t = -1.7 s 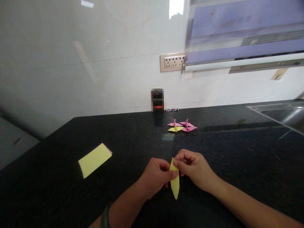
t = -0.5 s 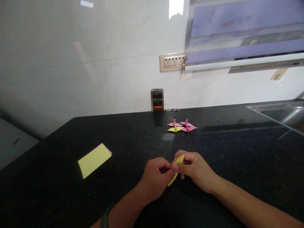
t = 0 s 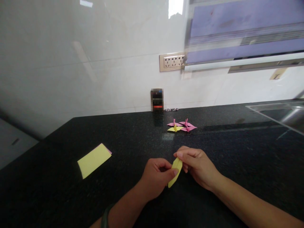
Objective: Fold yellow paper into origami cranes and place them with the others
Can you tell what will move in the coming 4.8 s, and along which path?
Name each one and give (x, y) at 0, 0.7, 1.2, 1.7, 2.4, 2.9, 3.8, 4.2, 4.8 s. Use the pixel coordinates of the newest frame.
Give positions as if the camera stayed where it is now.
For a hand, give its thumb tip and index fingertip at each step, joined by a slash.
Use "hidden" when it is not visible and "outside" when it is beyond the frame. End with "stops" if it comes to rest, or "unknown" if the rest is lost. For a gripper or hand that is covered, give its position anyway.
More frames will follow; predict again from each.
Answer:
partly folded yellow paper crane: (176, 171) (176, 165) (182, 152) (174, 159) (171, 162) (170, 158) (170, 162) (172, 163) (174, 166)
left hand: (178, 171)/(174, 177) (179, 169)/(176, 177) (179, 173)/(176, 181) (174, 163)/(172, 165) (171, 158)/(171, 164) (169, 157)/(171, 159) (168, 157)/(164, 151) (167, 161)/(173, 158) (174, 164)/(173, 163)
right hand: (178, 154)/(176, 160) (175, 158)/(176, 165) (183, 146)/(185, 155) (175, 160)/(175, 164) (173, 160)/(173, 167) (171, 165)/(174, 169) (174, 159)/(174, 158) (176, 162)/(173, 162) (176, 160)/(177, 166)

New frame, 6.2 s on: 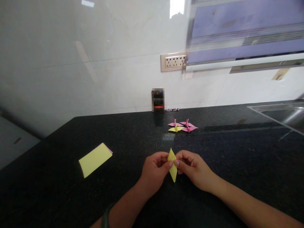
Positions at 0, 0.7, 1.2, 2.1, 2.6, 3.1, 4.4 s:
partly folded yellow paper crane: (172, 165) (172, 176) (174, 169) (170, 158) (173, 165) (171, 164) (170, 160)
left hand: (174, 161)/(175, 159) (170, 157)/(168, 170) (174, 162)/(174, 168) (178, 164)/(180, 165) (172, 159)/(172, 170) (170, 159)/(171, 160) (171, 161)/(169, 162)
right hand: (174, 161)/(175, 165) (173, 172)/(179, 177) (173, 164)/(175, 171) (178, 166)/(176, 167) (174, 162)/(175, 168) (177, 159)/(173, 160) (173, 163)/(173, 168)

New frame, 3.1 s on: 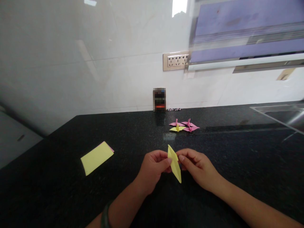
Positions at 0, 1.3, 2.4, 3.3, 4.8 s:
left hand: (173, 159)/(173, 159) (174, 160)/(172, 161) (179, 162)/(177, 163) (174, 160)/(173, 164) (170, 156)/(171, 163)
right hand: (180, 159)/(176, 160) (176, 162)/(176, 168) (178, 160)/(180, 167) (173, 168)/(174, 174) (174, 169)/(174, 173)

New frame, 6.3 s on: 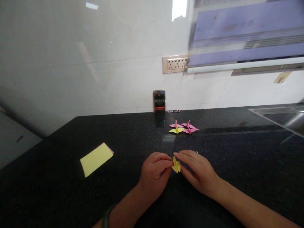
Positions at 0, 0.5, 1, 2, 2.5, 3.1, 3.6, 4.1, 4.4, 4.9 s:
partly folded yellow paper crane: (176, 165) (177, 164) (176, 160) (177, 165) (180, 165) (179, 166) (174, 158) stops
left hand: (171, 165)/(176, 166) (171, 166)/(176, 165) (172, 164)/(174, 166) (181, 171)/(182, 172) (182, 173)/(181, 180) (181, 172)/(177, 180) (175, 161)/(175, 171) (174, 159)/(176, 165) stops
right hand: (182, 167)/(175, 157) (183, 165)/(177, 164) (181, 163)/(179, 167) (179, 163)/(181, 171) (176, 170)/(182, 176) (181, 154)/(181, 171) (178, 162)/(179, 167) (178, 161)/(177, 167) stops

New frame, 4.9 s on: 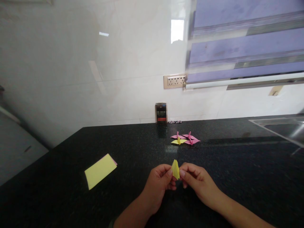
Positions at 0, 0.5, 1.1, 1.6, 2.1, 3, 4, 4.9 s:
left hand: (174, 169)/(177, 174) (180, 175)/(180, 176) (180, 174)/(181, 176) (178, 176)/(179, 176) (178, 177)/(177, 174) (177, 178)/(174, 175) (178, 177)/(178, 175) (174, 170)/(175, 170)
right hand: (180, 171)/(178, 178) (182, 172)/(182, 175) (181, 174)/(182, 173) (181, 173)/(180, 176) (179, 176)/(179, 178) (183, 180)/(180, 183) (178, 181)/(181, 182) (181, 173)/(179, 175)

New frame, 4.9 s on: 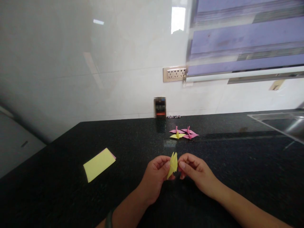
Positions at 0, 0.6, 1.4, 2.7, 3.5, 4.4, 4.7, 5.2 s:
partly folded yellow paper crane: (173, 165) (177, 170) (175, 168) stops
left hand: (172, 163)/(174, 162) (175, 166)/(178, 173) (179, 173)/(178, 163) (177, 172)/(175, 169) (178, 172)/(172, 165) (175, 165)/(176, 166) (174, 167)/(176, 165) (175, 168)/(177, 168)
right hand: (179, 165)/(178, 167) (178, 169)/(179, 172) (178, 167)/(180, 167) (179, 171)/(178, 170) (179, 171)/(179, 171) (180, 168)/(179, 166) (175, 172)/(177, 172) (177, 170)/(178, 172)

